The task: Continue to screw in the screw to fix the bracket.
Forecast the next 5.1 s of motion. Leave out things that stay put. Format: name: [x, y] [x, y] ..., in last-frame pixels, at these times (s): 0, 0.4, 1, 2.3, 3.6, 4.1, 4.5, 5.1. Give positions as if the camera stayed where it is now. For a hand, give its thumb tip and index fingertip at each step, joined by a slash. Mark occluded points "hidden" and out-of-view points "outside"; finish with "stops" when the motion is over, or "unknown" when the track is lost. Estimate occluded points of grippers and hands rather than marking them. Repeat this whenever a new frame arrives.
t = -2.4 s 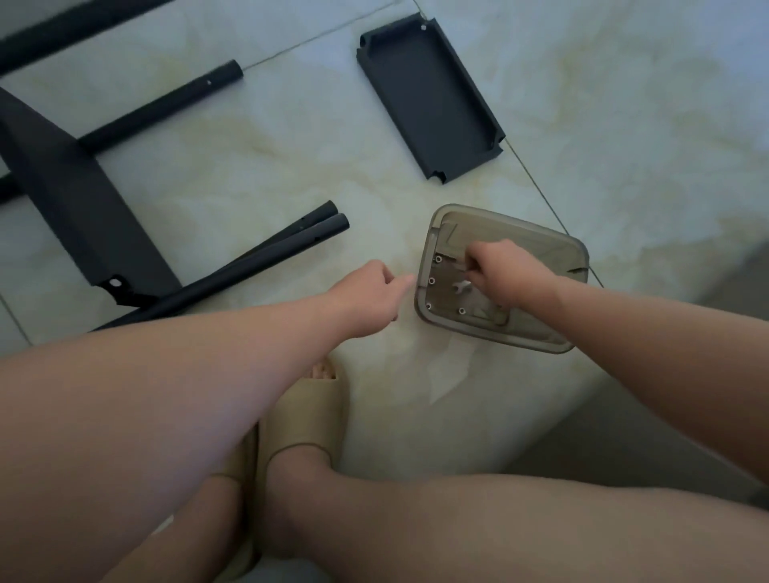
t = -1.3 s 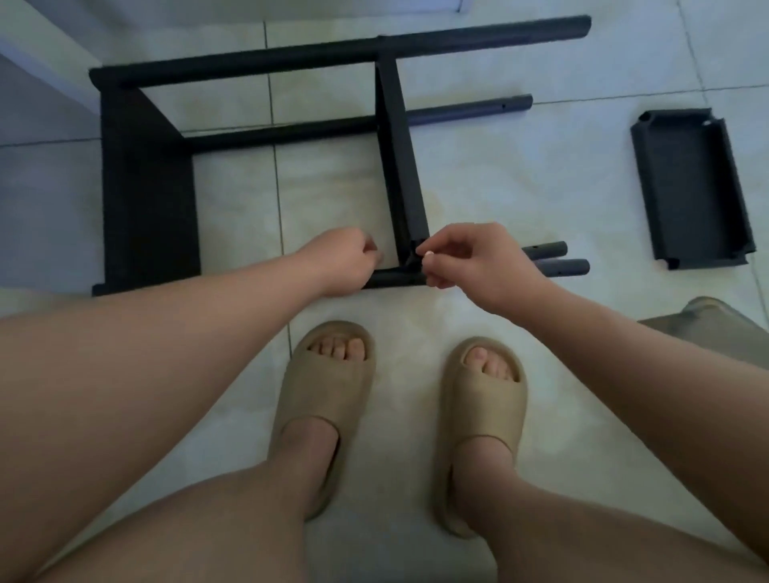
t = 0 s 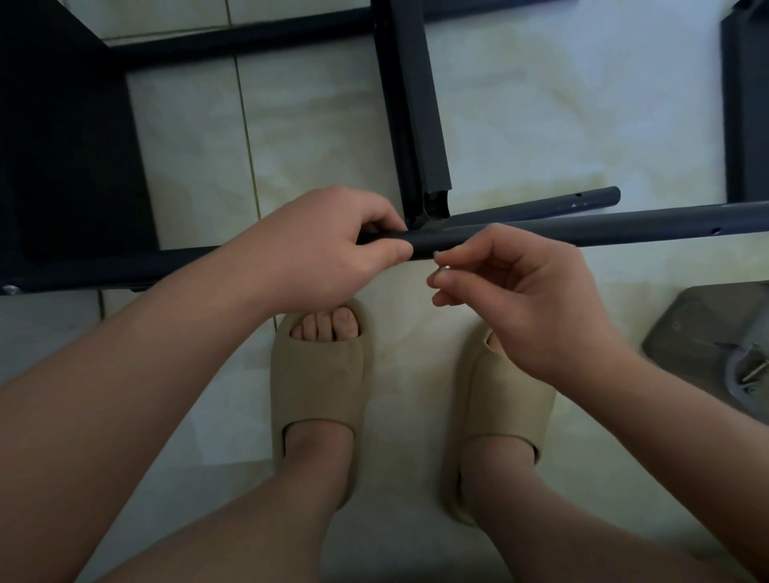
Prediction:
black metal shelf rack: [406, 108] [406, 104] [409, 102] [404, 62] [508, 138] stops
silver screw: [443, 269] [434, 255] hidden [435, 220] [435, 220] [435, 220] [435, 220] hidden
small silver nut: [738, 342] [738, 342] [738, 342] [738, 342] [738, 342] [760, 320] outside outside
left hand: [413, 238]/[413, 246] [414, 235]/[412, 244] [432, 153]/[408, 205] [428, 106]/[400, 123] [731, 361]/[719, 338] [729, 357]/[716, 334] [741, 341]/[709, 320] [693, 123]/[710, 226]
right hand: [440, 280]/[443, 269] [440, 262]/[434, 259] [437, 223]/[458, 209] [442, 231]/[462, 193] [717, 366]/[712, 334] [688, 343]/[682, 326] [739, 348]/[731, 343] outside

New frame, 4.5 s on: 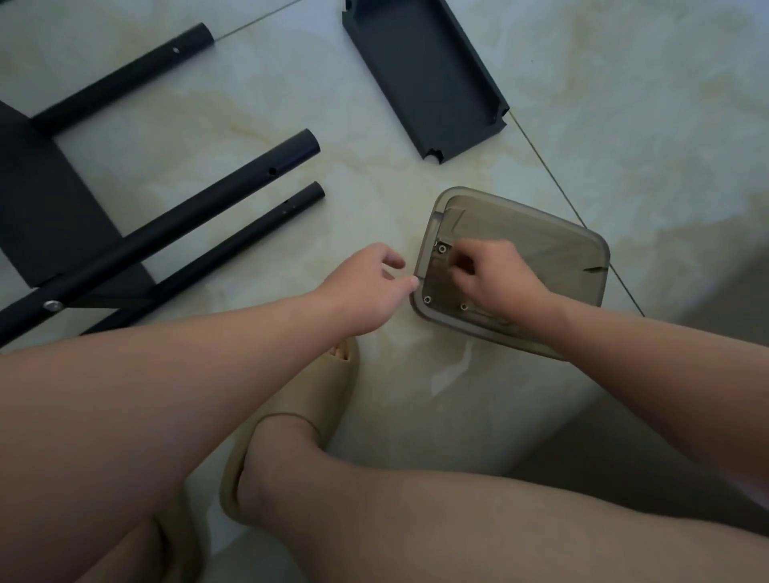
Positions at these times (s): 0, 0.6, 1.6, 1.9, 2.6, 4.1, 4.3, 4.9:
black metal shelf rack: [60, 210] [60, 210] [5, 184] [62, 210] [69, 209] [97, 206] stops
silver screw: [53, 305] hidden hidden hidden [105, 363] stops
small silver nut: [315, 238] [175, 197] hidden hidden hidden hidden hidden hidden
left hand: [417, 273]/[404, 263] [136, 161]/[196, 229] [41, 227]/[30, 261] [89, 273]/[57, 309] [93, 280]/[68, 314] [93, 298]/[106, 287] [108, 297]/[116, 292] [120, 310]/[125, 311]
right hand: [456, 270]/[453, 268] [156, 209]/[125, 185] [51, 315]/[106, 282] [83, 366]/[146, 331] [97, 356]/[73, 218] [105, 361]/[70, 231] [105, 362]/[71, 233] [107, 363]/[63, 234]

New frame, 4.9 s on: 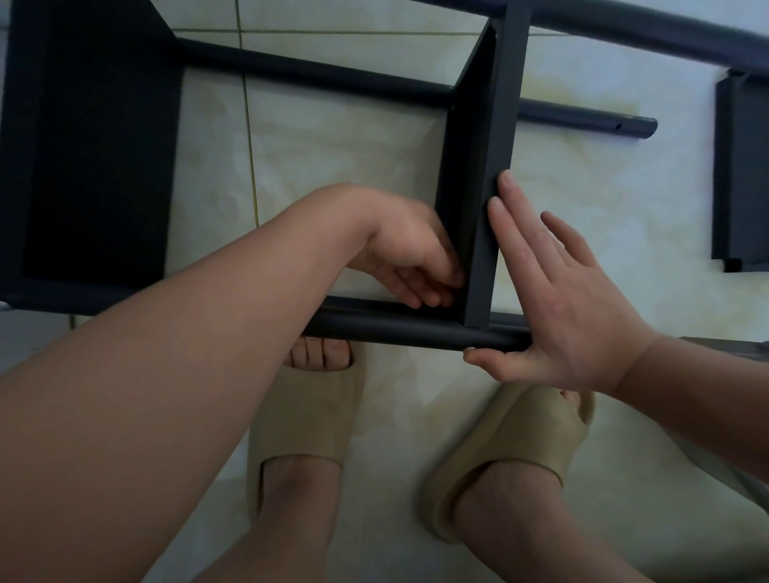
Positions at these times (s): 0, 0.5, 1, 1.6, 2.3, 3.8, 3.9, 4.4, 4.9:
left hand: [450, 282]/[457, 286] [448, 299]/[458, 305] [451, 298]/[461, 304] [456, 301]/[461, 305] [448, 302]/[461, 305] [451, 306]/[464, 311] [456, 304]/[462, 309] [453, 306]/[460, 313] [449, 303]/[458, 309]

